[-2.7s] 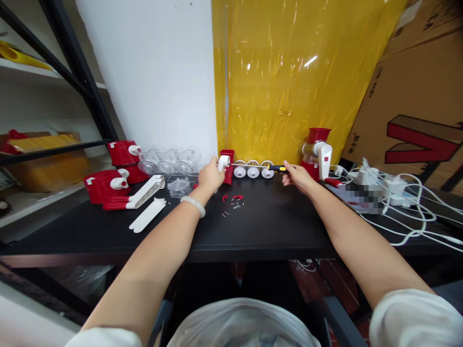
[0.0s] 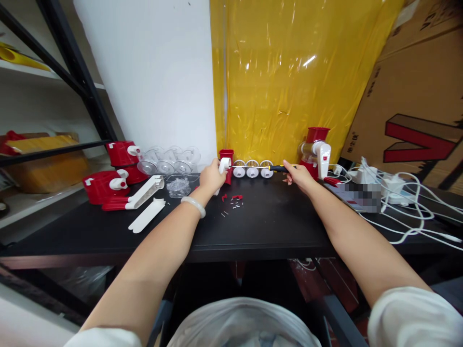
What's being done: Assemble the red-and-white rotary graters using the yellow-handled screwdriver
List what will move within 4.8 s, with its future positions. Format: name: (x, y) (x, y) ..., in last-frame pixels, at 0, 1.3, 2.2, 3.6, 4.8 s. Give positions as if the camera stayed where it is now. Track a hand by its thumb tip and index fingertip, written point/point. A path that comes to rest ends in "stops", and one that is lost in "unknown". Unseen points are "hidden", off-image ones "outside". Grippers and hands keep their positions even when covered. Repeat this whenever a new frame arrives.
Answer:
yellow-and-black screwdriver: (268, 168) (268, 165) (269, 170) (270, 170) (265, 188)
white plastic crank arm: (222, 168) (222, 166) (223, 167) (221, 168) (221, 189)
left hand: (226, 172)/(221, 167) (226, 171)/(221, 166) (227, 173)/(222, 167) (225, 170)/(221, 165) (233, 175)/(225, 180)
right hand: (283, 161)/(286, 172) (282, 163)/(286, 164) (283, 164)/(285, 174) (279, 167)/(283, 173) (273, 184)/(275, 183)

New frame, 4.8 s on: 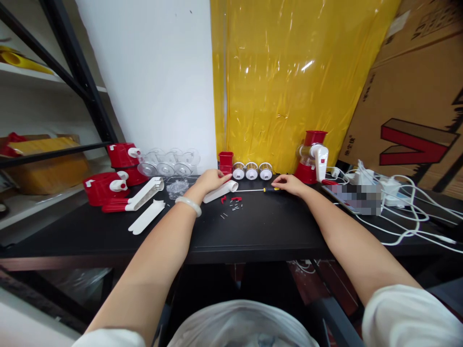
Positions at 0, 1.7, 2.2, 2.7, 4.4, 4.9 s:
right hand: (272, 186)/(274, 185) (344, 186)/(335, 187) (352, 187)/(336, 187) (353, 191)/(338, 191) (351, 189)/(335, 188) unknown

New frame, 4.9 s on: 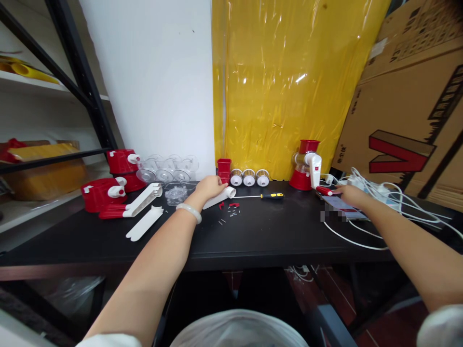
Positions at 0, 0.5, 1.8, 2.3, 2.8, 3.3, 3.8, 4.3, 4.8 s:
yellow-and-black screwdriver: (260, 197) (260, 197) (258, 196) (260, 194) (263, 188) (262, 188) (263, 187) (260, 183) (260, 183)
left hand: (228, 185)/(221, 189) (230, 186)/(223, 188) (223, 197)/(223, 191) (224, 197)/(223, 190) (230, 210)/(227, 206) (228, 207)/(228, 207) (230, 191)/(228, 192) (228, 185)/(226, 186) (227, 185)/(226, 185)

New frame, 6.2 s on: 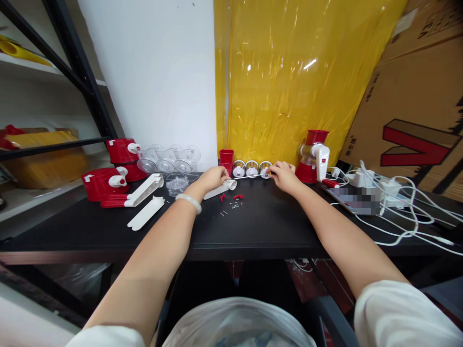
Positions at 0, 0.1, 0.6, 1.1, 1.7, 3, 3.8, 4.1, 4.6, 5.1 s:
yellow-and-black screwdriver: (262, 174) (262, 174) (263, 174) (263, 174) (263, 175) (260, 177) (261, 174) (266, 167) (263, 165) (256, 169)
white plastic crank arm: (221, 189) (221, 189) (221, 189) (221, 189) (221, 189) (221, 189) (221, 189) (226, 185) (222, 171) (207, 154)
left hand: (227, 178)/(227, 179) (228, 178)/(227, 179) (232, 181)/(228, 177) (230, 177)/(228, 178) (229, 177)/(228, 178) (233, 180)/(232, 176) (234, 172)/(230, 158) (232, 186)/(226, 184) (223, 175)/(219, 171) (212, 157)/(203, 155)

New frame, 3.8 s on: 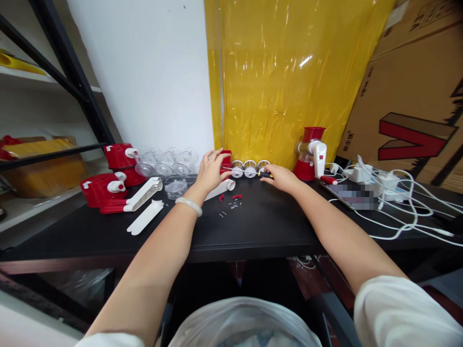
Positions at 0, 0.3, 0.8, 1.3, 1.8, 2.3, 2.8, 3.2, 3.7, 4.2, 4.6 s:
yellow-and-black screwdriver: (258, 173) (263, 166) (260, 165) (253, 169) (252, 171) (252, 171) (252, 171) (252, 171) (250, 170) (253, 167) (253, 161)
white plastic crank arm: (220, 189) (224, 186) (219, 172) (204, 156) (204, 158) (205, 158) (205, 158) (205, 158) (201, 158) (205, 157) (205, 158)
left hand: (231, 172)/(227, 159) (230, 187)/(224, 185) (221, 176)/(217, 173) (209, 159)/(200, 157) (211, 160)/(201, 160) stops
right hand: (261, 180)/(264, 175) (267, 173)/(270, 171) (265, 171)/(267, 169) (260, 175)/(261, 174) (258, 177)/(259, 176) (258, 177)/(259, 175) (257, 177)/(259, 176) (258, 179)/(258, 176) (260, 176)/(262, 167) (271, 166)/(269, 157) (272, 162)/(276, 154)

